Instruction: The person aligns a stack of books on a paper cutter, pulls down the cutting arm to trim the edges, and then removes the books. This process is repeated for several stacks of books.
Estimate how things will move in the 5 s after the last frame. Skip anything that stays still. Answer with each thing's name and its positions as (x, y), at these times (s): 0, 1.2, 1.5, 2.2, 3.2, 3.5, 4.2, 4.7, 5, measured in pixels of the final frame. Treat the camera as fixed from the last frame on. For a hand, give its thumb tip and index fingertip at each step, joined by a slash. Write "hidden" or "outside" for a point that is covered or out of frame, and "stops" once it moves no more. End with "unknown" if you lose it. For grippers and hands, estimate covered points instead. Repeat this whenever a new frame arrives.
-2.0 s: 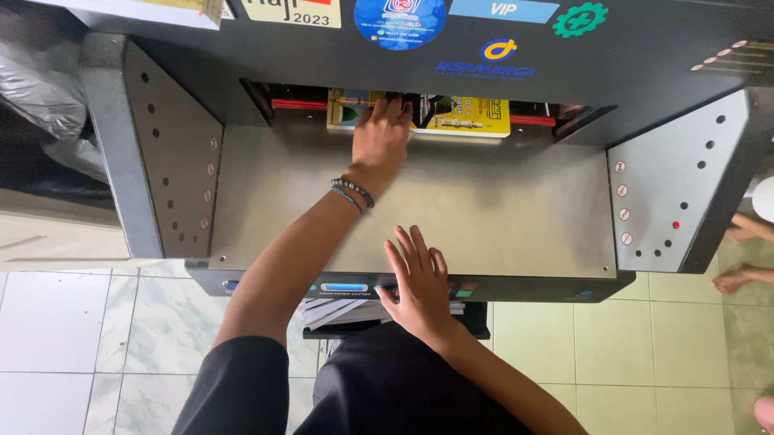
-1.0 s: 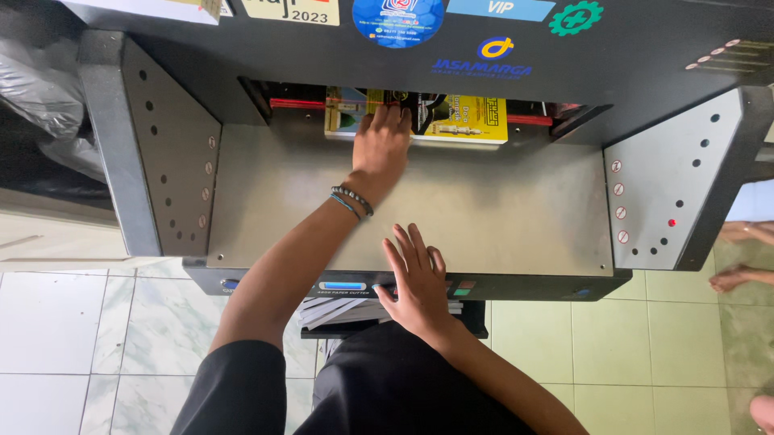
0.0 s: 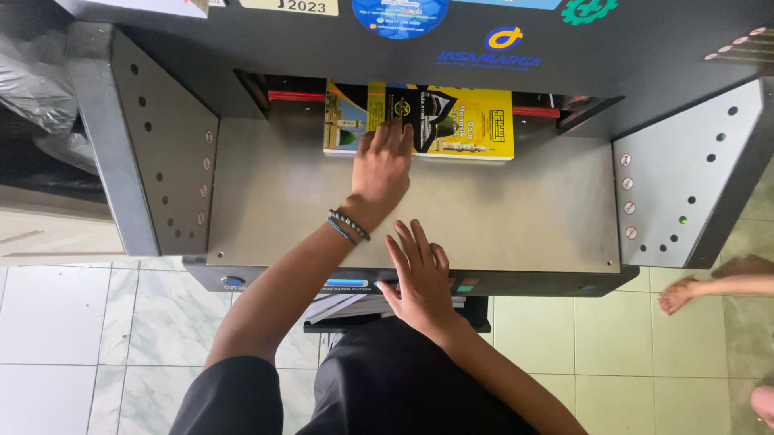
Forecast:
left hand: (398, 162)/(409, 136) (397, 164)/(410, 139) (397, 167)/(410, 141) (399, 170)/(409, 145) (356, 170)/(322, 139) (354, 172)/(327, 136) (420, 199)/(420, 151) (424, 173)/(438, 148) (428, 163)/(428, 162)
right hand: (380, 286)/(386, 245) (379, 286)/(386, 247) (380, 287)/(386, 247) (380, 288)/(386, 248) (482, 182)/(518, 133) (477, 178)/(508, 138) (352, 307)/(342, 268) (309, 277)/(309, 242) (309, 280)/(306, 246)

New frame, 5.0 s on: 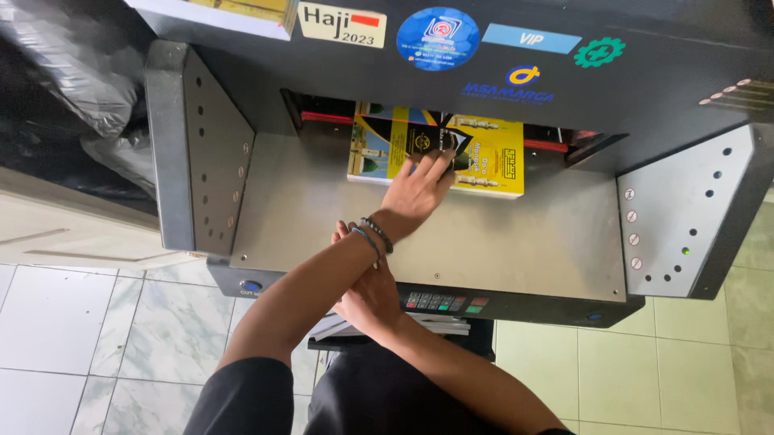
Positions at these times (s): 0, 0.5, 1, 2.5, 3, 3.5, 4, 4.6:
left hand: (450, 183)/(449, 183) (449, 179)/(447, 181) (446, 180)/(443, 185) (384, 191)/(339, 149) (380, 186)/(354, 156) (379, 185)/(353, 154) (424, 199)/(405, 164) (439, 195)/(441, 170)
right hand: (329, 287)/(330, 254) (324, 283)/(329, 256) (328, 278)/(332, 265) (509, 226)/(530, 199) (496, 203)/(522, 170) (497, 198)/(519, 172) (388, 308)/(390, 263) (322, 279)/(317, 262)

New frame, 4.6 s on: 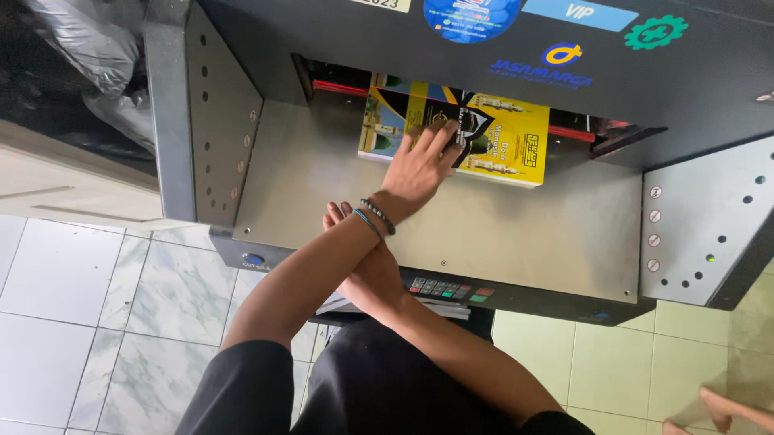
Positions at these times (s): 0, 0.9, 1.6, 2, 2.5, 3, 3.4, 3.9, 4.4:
left hand: (453, 179)/(458, 153) (456, 157)/(452, 158) (456, 158)/(453, 157) (455, 164)/(453, 158) (450, 174)/(450, 157) (452, 167)/(450, 156) (450, 176)/(449, 157) (451, 172)/(449, 157) (452, 169)/(449, 155)
right hand: (325, 259)/(322, 241) (326, 253)/(323, 242) (334, 261)/(325, 246) (402, 285)/(423, 235) (396, 282)/(423, 234) stops

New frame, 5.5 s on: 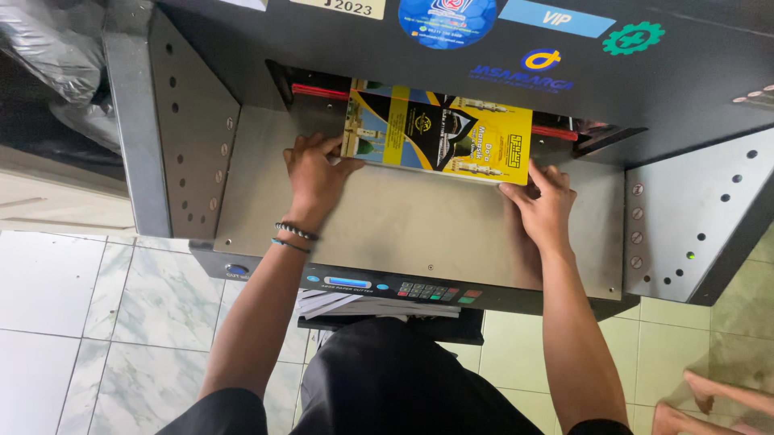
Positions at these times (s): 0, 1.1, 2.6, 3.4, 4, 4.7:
left hand: (368, 168)/(349, 144) (238, 282)/(225, 275) (238, 278)/(220, 279) (237, 278)/(217, 270) stops
right hand: (501, 195)/(523, 171) (593, 317)/(627, 298) (592, 320)/(628, 296) (587, 319)/(618, 301) stops

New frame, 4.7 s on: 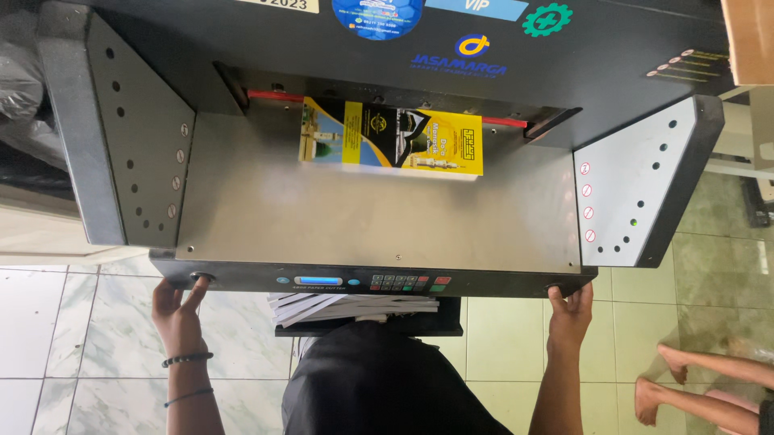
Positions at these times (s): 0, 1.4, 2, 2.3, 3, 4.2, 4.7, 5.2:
stack of yellow books with mosque cover: (392, 139) (392, 139) (392, 139) (392, 139) (390, 152) (399, 212) (346, 89) outside
left hand: (207, 287)/(185, 279) (222, 296)/(176, 276) (222, 296)/(172, 276) (222, 296)/(156, 294) (335, 177)/(298, 153) (312, 240)/(305, 216) (223, 259)/(214, 232) outside
right hand: (553, 295)/(579, 273) (558, 292)/(592, 278) (559, 292)/(587, 278) (558, 292)/(582, 279) (464, 158)/(477, 155) (449, 232)/(466, 209) (626, 199)/(645, 71) (425, 247)/(414, 210)

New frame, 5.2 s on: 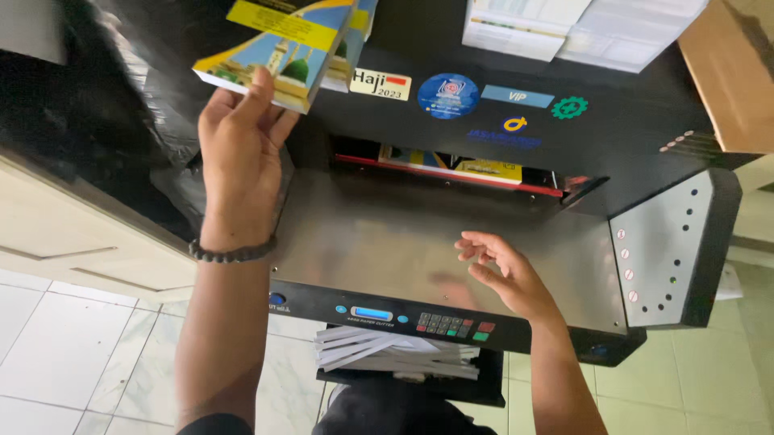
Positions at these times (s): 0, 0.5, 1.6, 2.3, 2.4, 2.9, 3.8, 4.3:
stack of yellow books with mosque cover: (296, 24) (267, 68) stops
left hand: (262, 78)/(268, 81) (242, 105)/(263, 108) (437, 178)/(433, 169) (445, 174)/(433, 166) (442, 178)/(429, 172) (447, 167)/(443, 157) (441, 173)/(440, 164) (440, 176)/(438, 169)
right hand: (474, 272)/(464, 245) (475, 287)/(470, 271) (499, 174)/(519, 177) (528, 187)/(526, 182) (523, 198)/(526, 196) (403, 322)/(418, 270) stops

